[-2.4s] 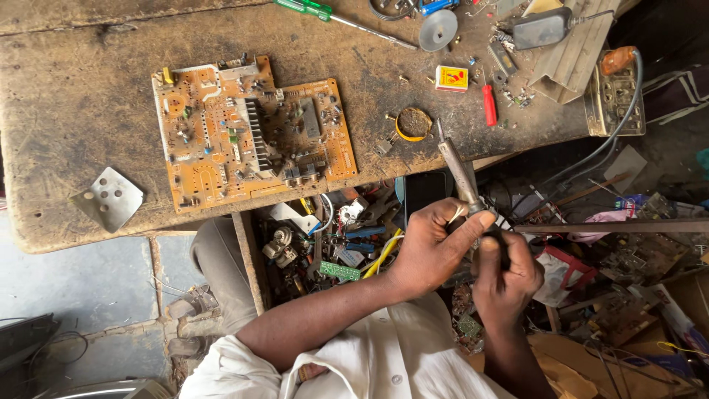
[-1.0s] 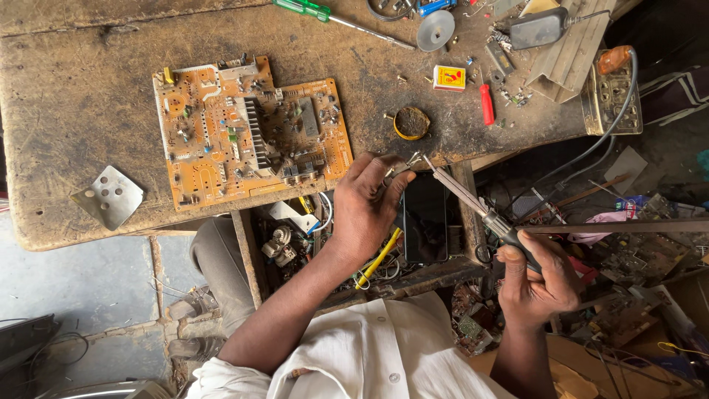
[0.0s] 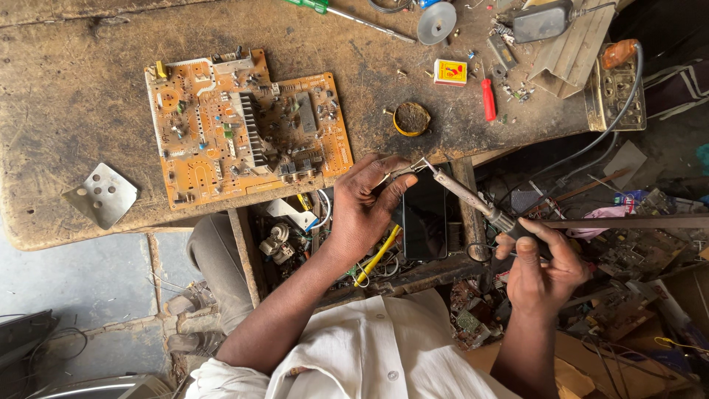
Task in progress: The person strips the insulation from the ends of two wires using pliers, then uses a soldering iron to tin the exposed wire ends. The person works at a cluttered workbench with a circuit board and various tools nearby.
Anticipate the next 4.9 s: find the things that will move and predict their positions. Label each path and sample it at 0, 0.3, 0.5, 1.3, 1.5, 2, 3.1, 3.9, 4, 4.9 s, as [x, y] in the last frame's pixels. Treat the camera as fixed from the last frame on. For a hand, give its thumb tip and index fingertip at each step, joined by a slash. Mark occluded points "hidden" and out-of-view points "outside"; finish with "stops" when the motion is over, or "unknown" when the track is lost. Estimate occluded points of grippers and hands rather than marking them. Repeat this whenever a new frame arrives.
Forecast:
soldering iron: [495, 216] [495, 214] [496, 215] [505, 216] [506, 216] [498, 217] [497, 216] [496, 214] [495, 214] [528, 206]
small three-legged transistor: [403, 172] [403, 176] [404, 179] [403, 183] [404, 182] [416, 180] [418, 178] [417, 177] [417, 177] hidden
left hand: [415, 182]/[408, 163] [416, 186]/[412, 170] [418, 189]/[416, 173] [422, 193]/[420, 178] [419, 191]/[417, 176] [416, 190]/[418, 177] [413, 187]/[420, 176] [417, 189]/[420, 184] [417, 189]/[421, 184] [412, 99]/[389, 72]
right hand: [524, 240]/[524, 223] [534, 235]/[524, 225] [537, 233]/[519, 225] [543, 230]/[521, 236] [545, 233]/[526, 229] [536, 232]/[519, 222] [528, 234]/[524, 220] [519, 235]/[522, 221] [519, 233]/[521, 220] [554, 232]/[545, 216]

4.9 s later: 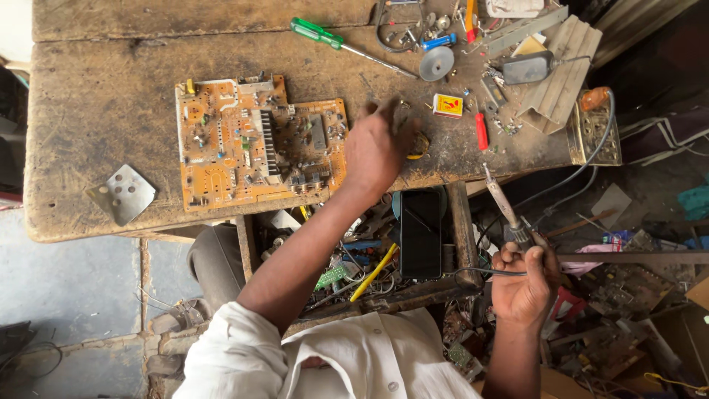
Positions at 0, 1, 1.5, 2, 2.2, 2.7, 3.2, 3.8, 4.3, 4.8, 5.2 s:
soldering iron: [516, 226] [500, 233] [479, 239] [477, 240] stops
thin white wires: hidden [391, 188] [403, 201] stops
left hand: [413, 122]/[394, 98] [393, 200]/[398, 202] [398, 212]/[402, 203] stops
right hand: [540, 251]/[532, 236] [528, 253]/[523, 243] [513, 255]/[507, 246] [509, 255]/[501, 246] [508, 254]/[501, 243] [507, 255]/[500, 247] [507, 253]/[502, 243] [502, 258]/[502, 247] [499, 259]/[503, 245] stops

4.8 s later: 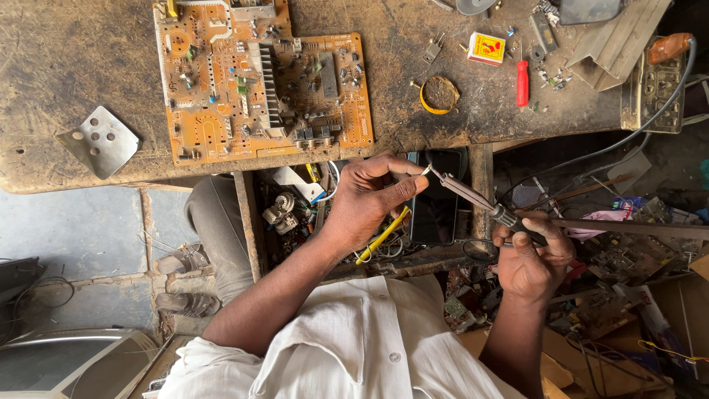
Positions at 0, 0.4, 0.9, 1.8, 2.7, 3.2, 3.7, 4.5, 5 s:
soldering iron: [497, 212] [497, 211] [496, 211] [499, 211] [517, 219] [498, 215] stops
right hand: [520, 237]/[530, 225] [520, 236]/[530, 224] [520, 236]/[528, 225] [526, 235]/[533, 227] [552, 242]/[544, 228] [536, 233]/[526, 226] [535, 233]/[525, 226] [530, 235]/[527, 227] [528, 235]/[528, 226]

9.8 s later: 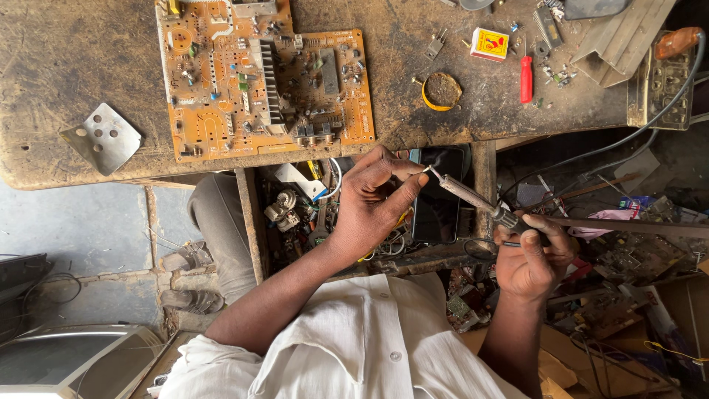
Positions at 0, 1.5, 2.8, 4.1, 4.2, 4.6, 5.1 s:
soldering iron: [497, 214] [498, 214] [499, 214] [496, 215] [495, 215] [497, 215] [612, 164]
thin white wires: [425, 170] [425, 169] [423, 168] [423, 166] [423, 166] [422, 167] [406, 178]
left hand: [423, 181]/[422, 174] [422, 181]/[421, 175] [415, 180]/[418, 175] [417, 180]/[421, 175] [417, 179]/[420, 176] [416, 180]/[417, 177] [403, 195]/[404, 187]
right hand: [528, 234]/[529, 226] [528, 238]/[530, 228] [529, 235]/[530, 226] [521, 239]/[528, 227] [521, 240]/[529, 227] [525, 239]/[529, 227] [626, 190]/[637, 182]

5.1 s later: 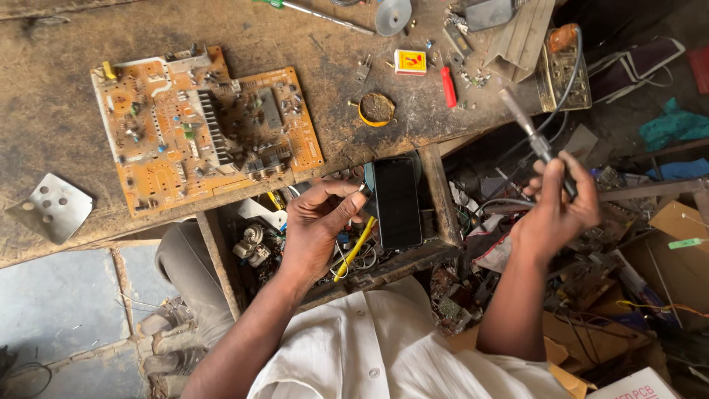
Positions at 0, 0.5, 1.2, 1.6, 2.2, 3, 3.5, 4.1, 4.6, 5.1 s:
soldering iron: [537, 142] [518, 93] [512, 93] stops
thin white wires: [361, 187] [363, 194] [380, 201] [388, 206] [384, 206] [359, 195] [354, 189] [348, 180] [346, 185] [343, 186]
round yellow flux tin: [376, 109] [376, 109] [376, 109] [376, 109] [376, 109] [376, 109] [379, 103] [371, 166] [358, 186] [354, 191]
left hand: [361, 203]/[361, 195] [359, 207]/[361, 200] [376, 210]/[378, 205] [384, 216]/[385, 213] [381, 214]/[381, 211] [358, 205]/[356, 203] [354, 199]/[353, 201] [350, 190]/[347, 192] [347, 190]/[346, 197] [343, 189]/[342, 194]
right hand: [555, 162]/[562, 153] [522, 104]/[534, 94] [389, 205]/[398, 168] [396, 202]/[407, 190] [393, 208]/[401, 189] [380, 135]/[408, 100] [373, 123]/[399, 93] [369, 186]/[388, 147] [361, 199]/[372, 167] [359, 204]/[364, 174]

